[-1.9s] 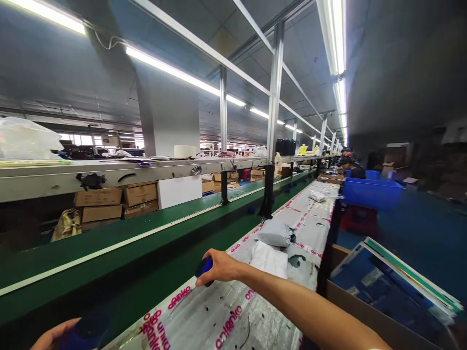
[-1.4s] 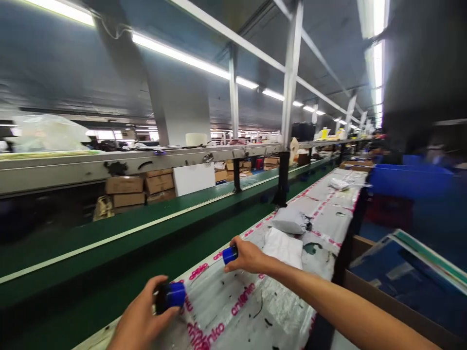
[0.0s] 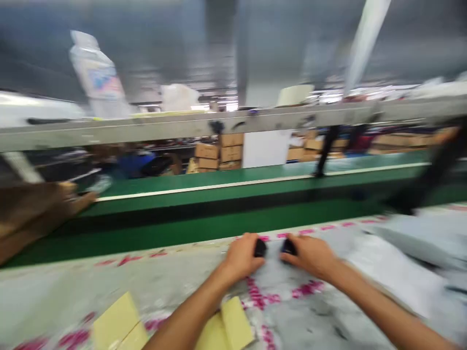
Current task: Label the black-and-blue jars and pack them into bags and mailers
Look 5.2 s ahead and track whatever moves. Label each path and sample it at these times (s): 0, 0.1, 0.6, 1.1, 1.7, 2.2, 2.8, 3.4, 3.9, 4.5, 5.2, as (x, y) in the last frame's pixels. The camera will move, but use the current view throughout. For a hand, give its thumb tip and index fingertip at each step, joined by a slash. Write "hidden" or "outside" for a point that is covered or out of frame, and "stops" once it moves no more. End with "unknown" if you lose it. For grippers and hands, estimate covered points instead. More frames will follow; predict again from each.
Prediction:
yellow label backing sheet: (228, 329) (228, 329) (228, 329) (228, 329) (232, 323) (245, 319) (246, 322) (245, 320) (246, 323) (239, 313) (237, 291)
left hand: (263, 262)/(261, 244) (262, 254)/(261, 237) (271, 246)/(268, 227) (239, 255)/(238, 243) (250, 300)/(246, 294) (254, 295)/(244, 311) (254, 300)/(243, 313) (248, 304)/(240, 310) (246, 298)/(243, 310) (249, 288)/(242, 294) (263, 258)/(260, 236)
right hand: (282, 249)/(289, 242) (283, 248)/(288, 235) (369, 259)/(366, 253) (315, 279)/(307, 271) (249, 304)/(245, 286) (258, 288)/(253, 289) (262, 295)/(259, 298) (266, 298)/(261, 301) (265, 300)/(258, 304) (270, 259)/(269, 262) (273, 243)/(272, 245)

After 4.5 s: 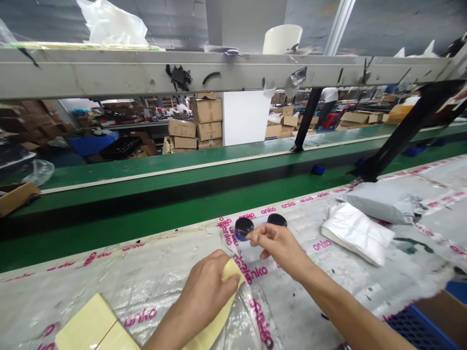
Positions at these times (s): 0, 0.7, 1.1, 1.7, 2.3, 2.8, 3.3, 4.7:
yellow label backing sheet: (223, 306) (221, 287) stops
left hand: (233, 273)/(226, 281) (247, 238)/(243, 217) (245, 241)/(246, 222) (244, 245)/(248, 216) (241, 245)/(247, 220) (245, 248)/(243, 227) (244, 249)/(246, 222) (242, 246)/(246, 228)
right hand: (254, 240)/(253, 244) (256, 223)/(255, 225) (254, 226)/(253, 229) (257, 224)/(257, 228) (262, 227)/(261, 232) (256, 233)/(256, 237) (257, 234)/(257, 237) (248, 232)/(253, 238)

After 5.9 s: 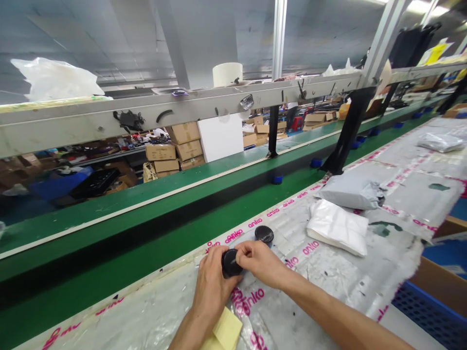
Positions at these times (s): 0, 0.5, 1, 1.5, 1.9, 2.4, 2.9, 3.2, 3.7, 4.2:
yellow label backing sheet: (224, 332) (224, 332) (224, 332) (224, 332) (224, 332) (224, 332) (224, 332) (224, 332) (222, 347) (230, 345)
left hand: (232, 275)/(232, 253) (233, 274)/(232, 253) (233, 273)/(232, 253) (234, 273)/(232, 252) (235, 270)/(231, 246) (232, 271)/(221, 233) (233, 266)/(229, 235) (215, 288)/(217, 273) (232, 312)/(226, 327) (237, 308)/(227, 330)
right hand: (239, 257)/(240, 265) (240, 259)/(236, 262) (242, 260)/(238, 263) (237, 256)/(239, 255) (240, 252)/(236, 247) (264, 246)/(261, 219) (266, 247)/(264, 223) (250, 310)/(243, 296) (240, 317)/(232, 304) (247, 304)/(243, 308)

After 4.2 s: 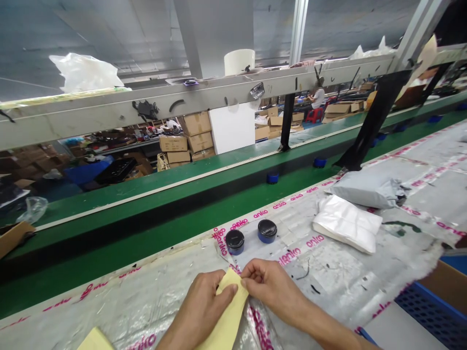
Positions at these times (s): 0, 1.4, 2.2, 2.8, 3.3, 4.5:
yellow label backing sheet: (228, 311) (233, 310) (234, 311) (230, 306) (230, 283) (230, 283)
left hand: (236, 283)/(226, 299) (233, 285)/(226, 299) (234, 285)/(234, 300) (227, 284)/(229, 278) (268, 242)/(270, 215) (269, 240)/(274, 222)
right hand: (246, 281)/(242, 284) (250, 282)/(242, 285) (254, 284)/(247, 287) (264, 256)/(262, 261) (284, 222)/(285, 230) (282, 229)/(283, 234)

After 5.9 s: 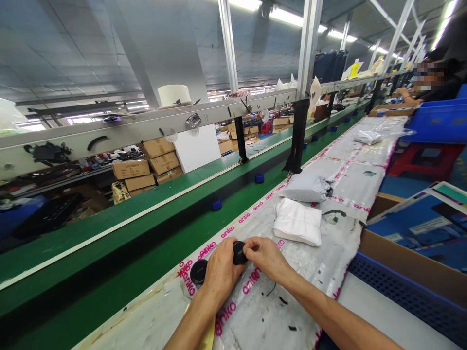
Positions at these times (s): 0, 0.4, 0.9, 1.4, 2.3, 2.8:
black-and-blue jar: (239, 253) (238, 253) (233, 252) stops
black-and-blue jar: (217, 205) (217, 205) (217, 205) (205, 201) (247, 264) (267, 269)
left hand: (236, 265)/(239, 244) (236, 263)/(237, 244) (235, 264)/(233, 243) (190, 270)/(188, 252) (248, 270)/(245, 241) (255, 274)/(254, 257)
right hand: (247, 252)/(244, 256) (242, 247)/(245, 249) (244, 236)/(240, 236) (204, 202)/(206, 198) (259, 264)/(245, 235) (261, 282)/(256, 255)

